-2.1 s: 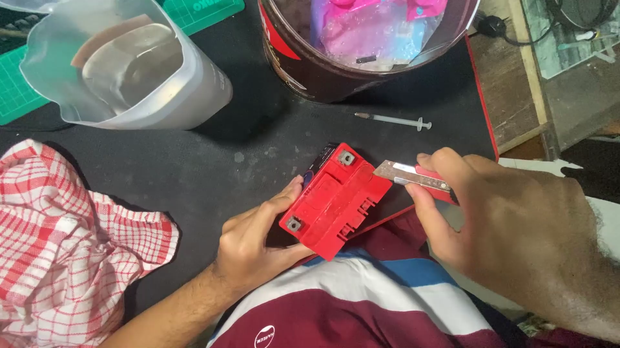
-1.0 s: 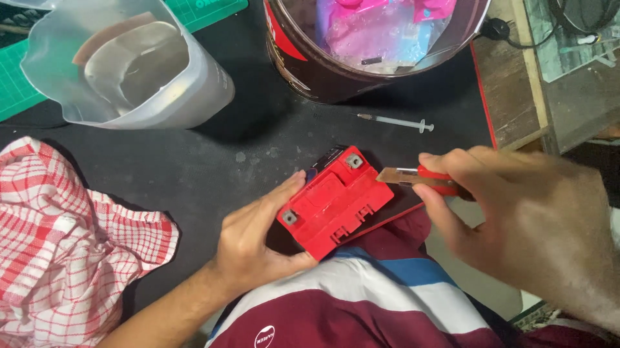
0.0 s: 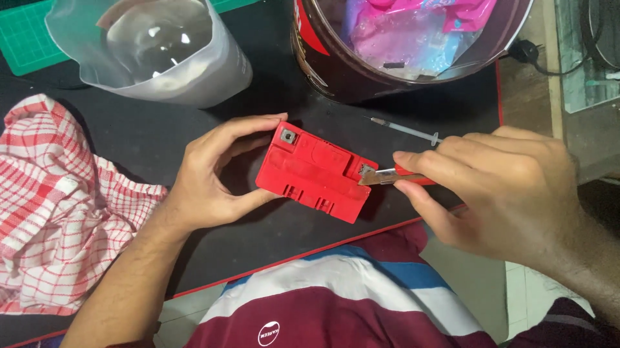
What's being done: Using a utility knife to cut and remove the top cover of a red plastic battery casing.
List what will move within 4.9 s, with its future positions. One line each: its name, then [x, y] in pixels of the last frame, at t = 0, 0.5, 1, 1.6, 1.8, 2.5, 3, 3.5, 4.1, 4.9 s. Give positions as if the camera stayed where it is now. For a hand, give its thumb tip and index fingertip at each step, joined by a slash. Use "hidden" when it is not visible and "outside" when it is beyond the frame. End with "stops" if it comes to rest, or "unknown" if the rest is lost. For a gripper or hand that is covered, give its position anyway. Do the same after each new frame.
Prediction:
red utility knife: [407, 177] [405, 176] [408, 178] [398, 178] [407, 180] [397, 168] [393, 173] [398, 178] [389, 176] [384, 173]
left hand: [288, 192]/[275, 123] [287, 191]/[274, 124] [286, 184]/[274, 129] [283, 184]/[272, 132] [283, 184]/[272, 134] [284, 184]/[273, 136] [284, 186]/[271, 137] [284, 189]/[275, 141] [284, 192]/[273, 137] [283, 191]/[269, 144]
right hand: [401, 171]/[407, 164] [407, 172]/[405, 165] [400, 175]/[421, 190] [403, 180]/[403, 168] [395, 190]/[399, 174] [391, 167]/[408, 173] [389, 169]/[396, 167] [394, 180]/[399, 170] [390, 174]/[392, 168] [376, 170]/[403, 187]

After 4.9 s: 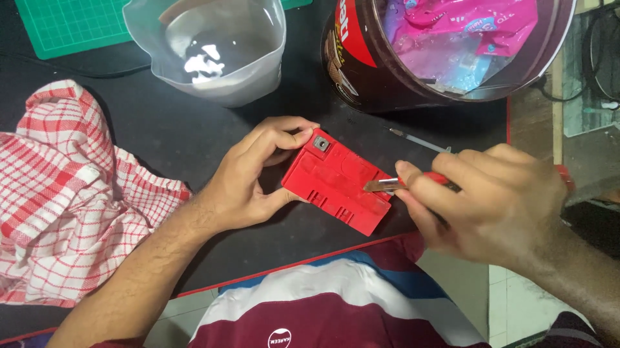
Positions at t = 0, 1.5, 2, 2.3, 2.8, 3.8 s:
right hand: [403, 178]/[428, 196] [406, 187]/[417, 175] [407, 183]/[422, 182] [411, 188]/[418, 183] [402, 175]/[409, 172] [404, 187]/[416, 180]

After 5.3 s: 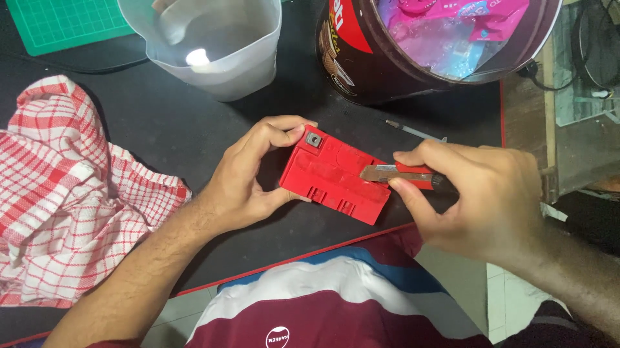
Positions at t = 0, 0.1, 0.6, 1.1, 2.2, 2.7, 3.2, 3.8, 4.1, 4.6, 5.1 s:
red utility knife: [407, 176] [407, 175] [398, 169] [391, 164] [389, 167] [384, 163] [384, 164] [388, 155] [385, 160] stops
right hand: [404, 176]/[411, 166] [403, 174]/[411, 165] [394, 166]/[400, 158] [387, 163]/[389, 152] [391, 169]/[391, 159] [377, 160]/[386, 153] [385, 160]/[389, 154] [392, 154]/[400, 144] [390, 159]/[395, 151] [386, 158]/[385, 150] [375, 157]/[385, 151]

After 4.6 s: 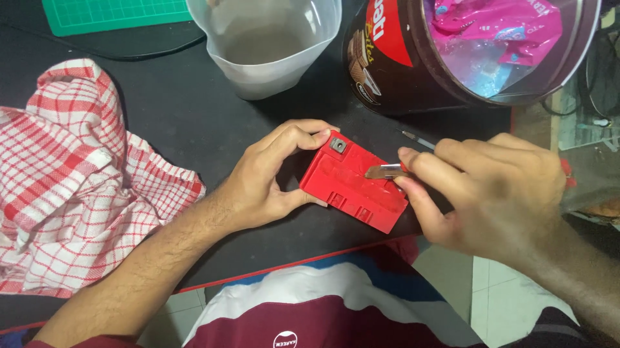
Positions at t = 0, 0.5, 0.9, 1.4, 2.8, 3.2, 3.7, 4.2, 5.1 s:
red plastic battery: [355, 181] [356, 183] [358, 182] [359, 182] [356, 197] [357, 202] [369, 209] [374, 215] [365, 204]
red utility knife: [405, 171] [406, 169] [430, 176] [424, 182] [450, 205] [451, 210] [461, 195] [475, 198] [425, 177]
left hand: [333, 198]/[320, 149] [333, 206]/[323, 146] [335, 203]/[325, 141] [336, 203]/[326, 143] [343, 215]/[316, 171] [346, 221]/[314, 177] [339, 246]/[321, 204] [353, 255]/[402, 153] [346, 262]/[341, 156]
right hand: [407, 167]/[408, 160] [399, 166]/[409, 161] [430, 170]/[438, 161] [417, 180]/[429, 174] [446, 208]/[449, 198] [447, 213]/[458, 206] [455, 196]/[465, 187] [462, 201]/[475, 191] [421, 184]/[430, 172]

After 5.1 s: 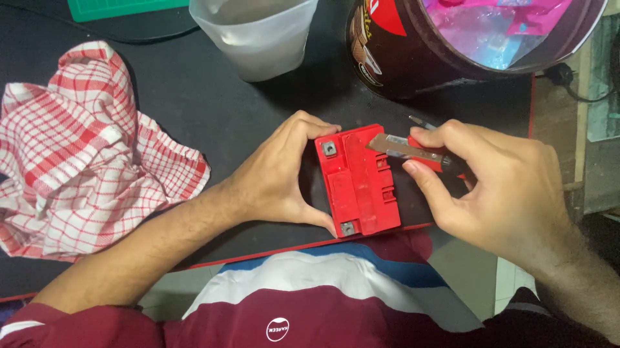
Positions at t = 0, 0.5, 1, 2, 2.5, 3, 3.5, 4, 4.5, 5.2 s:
red utility knife: [420, 154] [402, 161] [394, 174] [404, 174] [383, 160] [392, 162] [390, 166] [390, 168] [394, 172] [388, 168]
left hand: [338, 240]/[334, 132] [336, 224]/[335, 134] [341, 230]/[343, 139] [340, 225]/[351, 137] stops
right hand: [417, 161]/[426, 148] [410, 163]/[414, 158] [400, 171]/[398, 167] [393, 184]/[401, 174] [381, 158]/[388, 155] [378, 172]/[385, 162] [375, 176]/[391, 170] [374, 178]/[389, 168] [391, 169]/[405, 171] [386, 166]/[397, 166]

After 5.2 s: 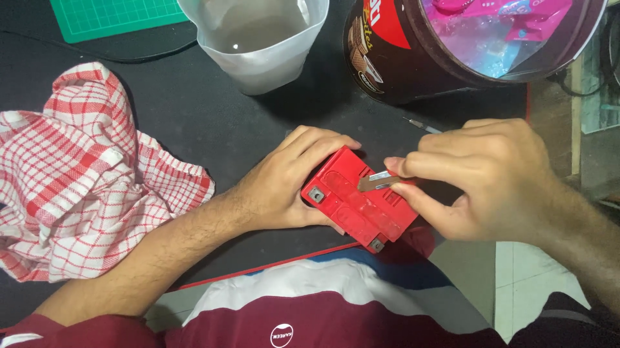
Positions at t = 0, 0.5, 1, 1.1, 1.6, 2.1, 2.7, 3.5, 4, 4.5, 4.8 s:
red utility knife: [395, 179] [417, 191] [406, 190] [408, 189] [414, 191] [423, 195] [429, 199] [431, 203] [423, 204] [429, 204] [419, 205]
right hand: [393, 177]/[404, 176] [415, 195]/[436, 198] [408, 188]/[412, 186] [407, 190]/[411, 185] [420, 185]/[436, 194] [432, 188]/[445, 197] [421, 204]/[440, 204] [418, 211]/[434, 208] [423, 199]/[437, 204] [421, 213]/[441, 207] [418, 204]/[425, 204]

